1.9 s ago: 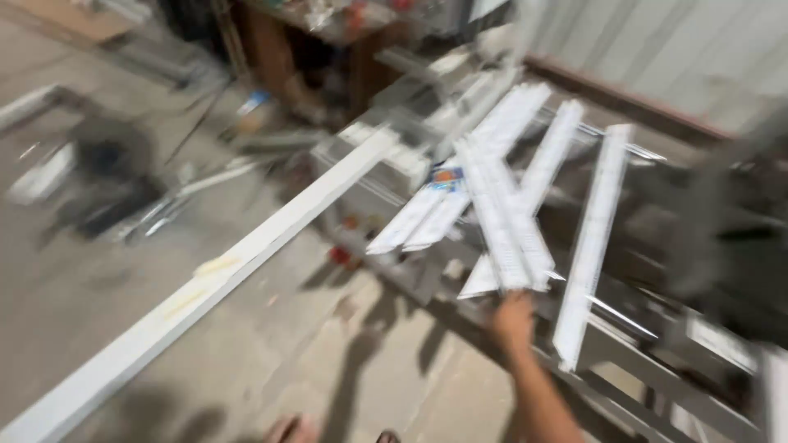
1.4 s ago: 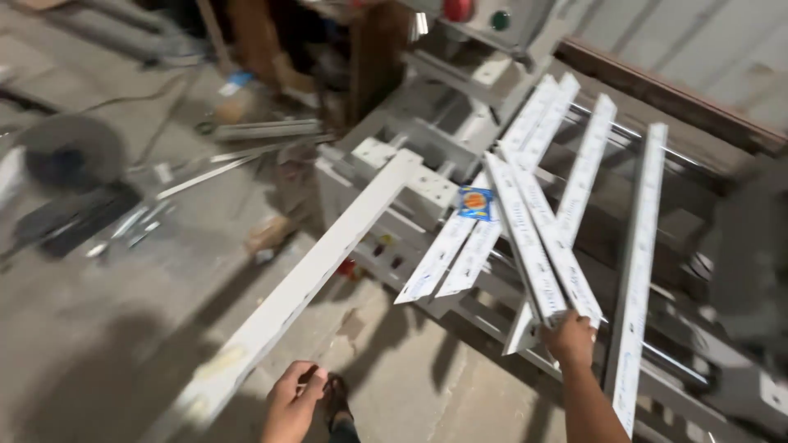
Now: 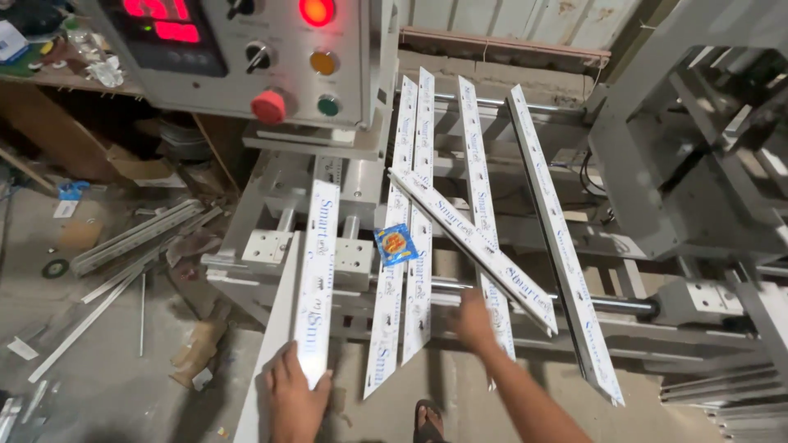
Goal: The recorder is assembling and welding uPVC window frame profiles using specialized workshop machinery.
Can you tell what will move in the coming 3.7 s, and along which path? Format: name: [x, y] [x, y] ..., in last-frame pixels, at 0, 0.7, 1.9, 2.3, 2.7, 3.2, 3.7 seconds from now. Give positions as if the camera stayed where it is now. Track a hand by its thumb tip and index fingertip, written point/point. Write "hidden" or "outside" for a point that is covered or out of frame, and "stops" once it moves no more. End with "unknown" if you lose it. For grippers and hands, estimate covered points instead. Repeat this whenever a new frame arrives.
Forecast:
short white mitred uPVC profile: [318, 281] [300, 272] stops
short white mitred uPVC profile: [474, 250] [526, 307] outside outside outside stops
long white uPVC profile with black gasket: [560, 240] [560, 240] [560, 240] [560, 240] [560, 240] [544, 238] [552, 235]
left hand: [328, 376]/[294, 342] [451, 372]/[430, 310] unknown
right hand: [447, 313]/[462, 294] [600, 362]/[604, 333] outside [785, 357]/outside [630, 378]/[666, 348] [590, 394]/[593, 377] [600, 385]/[600, 372]

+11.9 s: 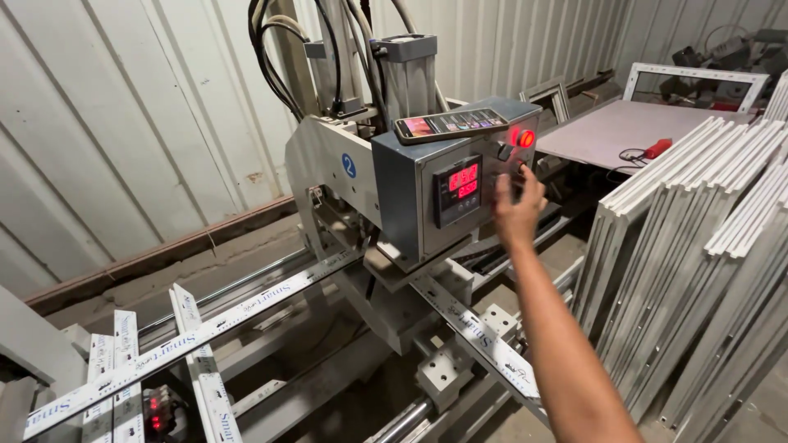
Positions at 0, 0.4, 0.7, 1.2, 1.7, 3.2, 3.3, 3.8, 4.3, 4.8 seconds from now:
right hand: [505, 177]/[527, 164] [487, 260]/[475, 257] unknown

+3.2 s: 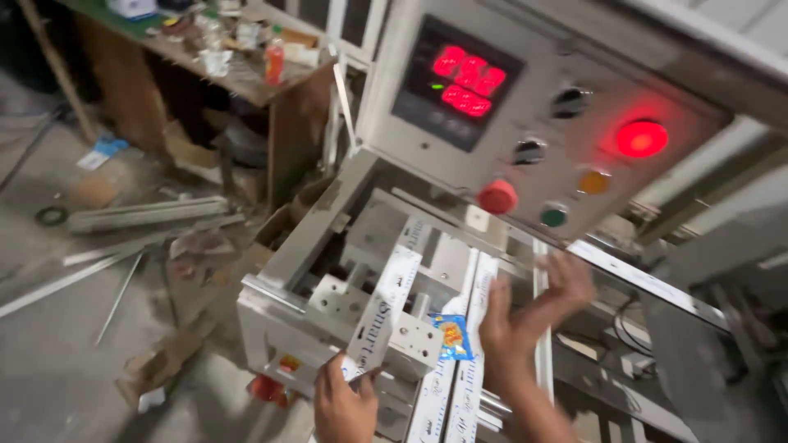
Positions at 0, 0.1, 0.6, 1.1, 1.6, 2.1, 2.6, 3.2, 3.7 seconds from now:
short white mitred uPVC profile: [385, 302] [388, 306] [393, 314] [386, 318] [384, 320] [435, 337] hidden hidden hidden
right hand: [501, 276]/[557, 256] [590, 218]/[703, 207] [613, 186]/[684, 155] [600, 185]/[677, 157] [597, 188]/[669, 165] [529, 283]/[602, 227] outside outside outside

